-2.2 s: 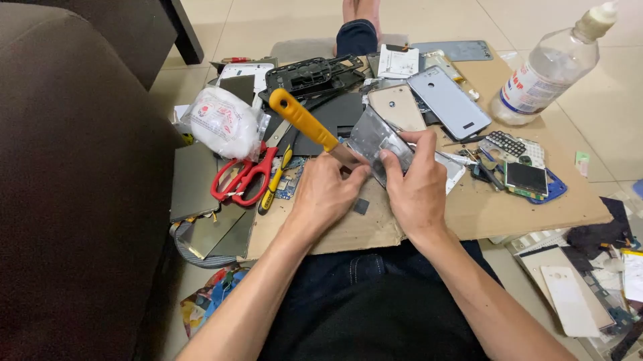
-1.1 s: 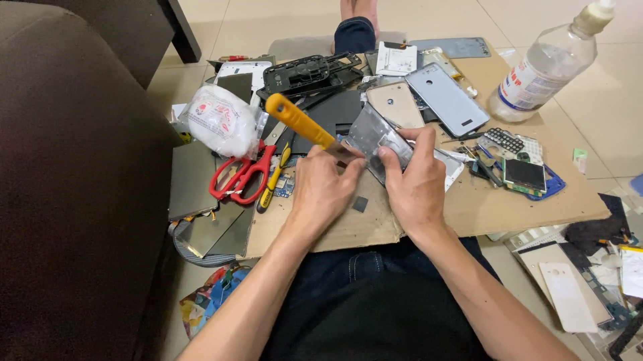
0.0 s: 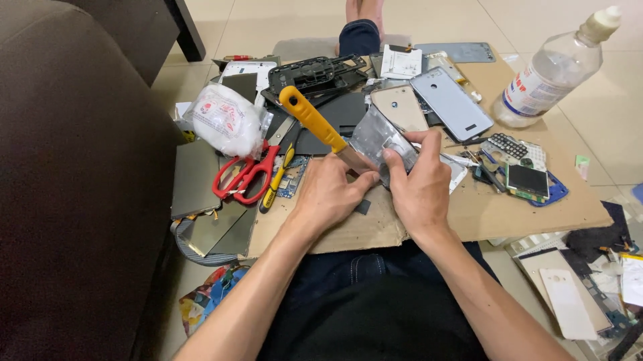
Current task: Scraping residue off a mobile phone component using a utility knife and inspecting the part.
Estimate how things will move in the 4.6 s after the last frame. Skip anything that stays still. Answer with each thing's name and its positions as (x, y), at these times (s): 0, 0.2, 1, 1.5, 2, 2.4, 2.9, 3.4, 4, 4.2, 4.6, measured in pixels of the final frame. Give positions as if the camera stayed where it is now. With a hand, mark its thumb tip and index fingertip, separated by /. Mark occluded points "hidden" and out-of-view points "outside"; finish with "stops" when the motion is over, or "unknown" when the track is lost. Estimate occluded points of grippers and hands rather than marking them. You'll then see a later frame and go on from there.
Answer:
yellow-handled knife: (325, 131) (318, 131) (324, 123) (328, 122) (331, 122) (331, 123) (327, 124) (324, 123) (332, 130) (338, 125) (336, 122)
right hand: (389, 152)/(409, 137) (387, 153)/(409, 137) (388, 151)/(409, 136) (387, 151)/(408, 137) (387, 152)/(407, 137) (388, 152)/(409, 137) (381, 146)/(397, 128) (380, 145)/(384, 121) (390, 146)/(392, 123) stops

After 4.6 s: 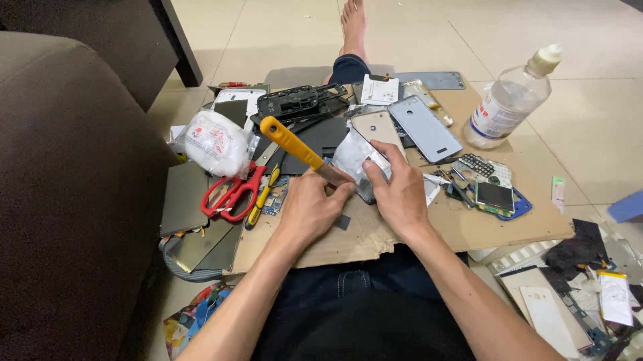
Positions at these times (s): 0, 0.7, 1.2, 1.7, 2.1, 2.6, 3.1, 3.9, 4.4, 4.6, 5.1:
yellow-handled knife: (305, 154) (305, 155) (309, 157) (319, 161) (308, 156) (321, 163) (262, 189) stops
thin metal tweezers: hidden hidden hidden hidden hidden hidden (316, 206) (316, 206) (349, 191) (346, 195) (339, 203)
left hand: (345, 189)/(351, 183) (346, 190)/(352, 187) (350, 194)/(356, 188) (356, 203)/(362, 198) (349, 189)/(356, 185) (357, 203)/(364, 198) (314, 142)/(304, 150) (311, 205)/(307, 199) (349, 196)/(353, 189) (351, 196)/(348, 194) (352, 204)/(356, 204)

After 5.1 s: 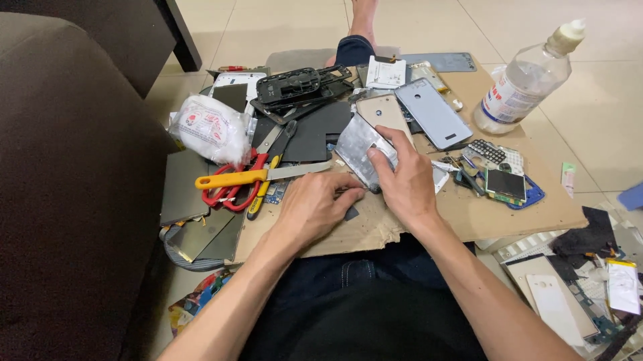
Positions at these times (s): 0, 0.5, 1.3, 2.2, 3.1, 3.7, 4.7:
thin metal tweezers: (342, 191) (342, 195) (340, 194) (341, 195) (331, 153) (339, 157) hidden
left hand: (355, 191)/(359, 191) (356, 196)/(361, 194) (351, 192)/(355, 188) (352, 192)/(353, 193) (323, 176)/(334, 147) (355, 155)/(351, 167) (360, 161)/(353, 172)

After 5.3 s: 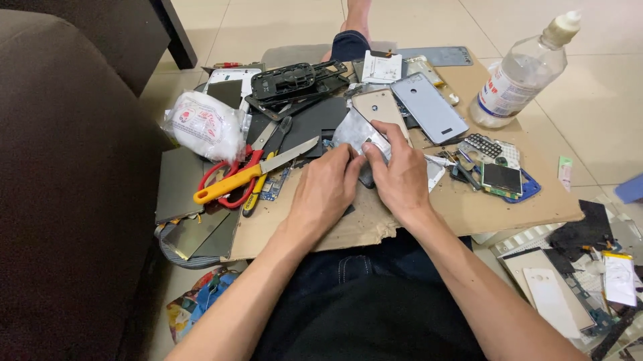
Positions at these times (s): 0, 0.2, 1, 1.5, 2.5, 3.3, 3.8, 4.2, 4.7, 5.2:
silver metal phone screen panel: (361, 144) (361, 144) (360, 143) (361, 143) (369, 171) (366, 183) (359, 186) (360, 183) stops
thin metal tweezers: hidden hidden hidden hidden (335, 148) (345, 154) (353, 157) (344, 150) (327, 143) (321, 141)
left hand: (361, 157)/(350, 168) (363, 159)/(351, 171) (360, 154)/(354, 164) (358, 150)/(354, 161) (348, 151)/(347, 143) (358, 160)/(354, 149) (363, 164)/(360, 154) (359, 156)/(353, 147) (347, 146)/(343, 142) (339, 143)/(334, 141)
right hand: (366, 148)/(373, 124) (366, 148)/(372, 124) (367, 148)/(373, 123) (369, 147)/(373, 123) (388, 157)/(382, 146) (381, 163)/(376, 155) (367, 168)/(362, 154) (377, 157)/(368, 152) (399, 122)/(394, 154) (377, 146)/(403, 114)

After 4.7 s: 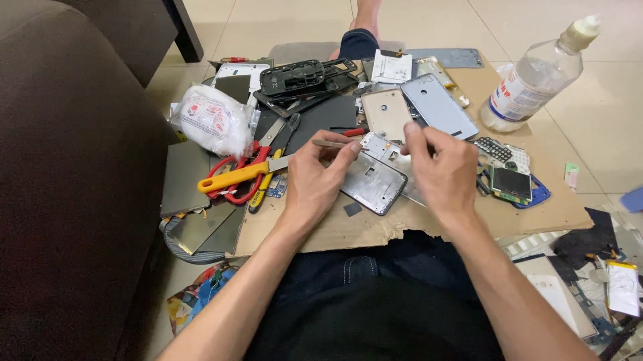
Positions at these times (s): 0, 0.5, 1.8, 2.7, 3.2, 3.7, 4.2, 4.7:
thin metal tweezers: (337, 144) (330, 142) (348, 166) (349, 167) (348, 165) (347, 165) (351, 165) (351, 167)
left hand: (356, 148)/(352, 143) (348, 144)/(343, 142) (361, 169)/(358, 167) (363, 168)/(359, 165) (361, 166)/(357, 165) (357, 165)/(358, 161) (364, 167)/(364, 165) (367, 171)/(368, 167)
right hand: (411, 125)/(404, 158) (387, 149)/(414, 117) (359, 192)/(387, 167) stops

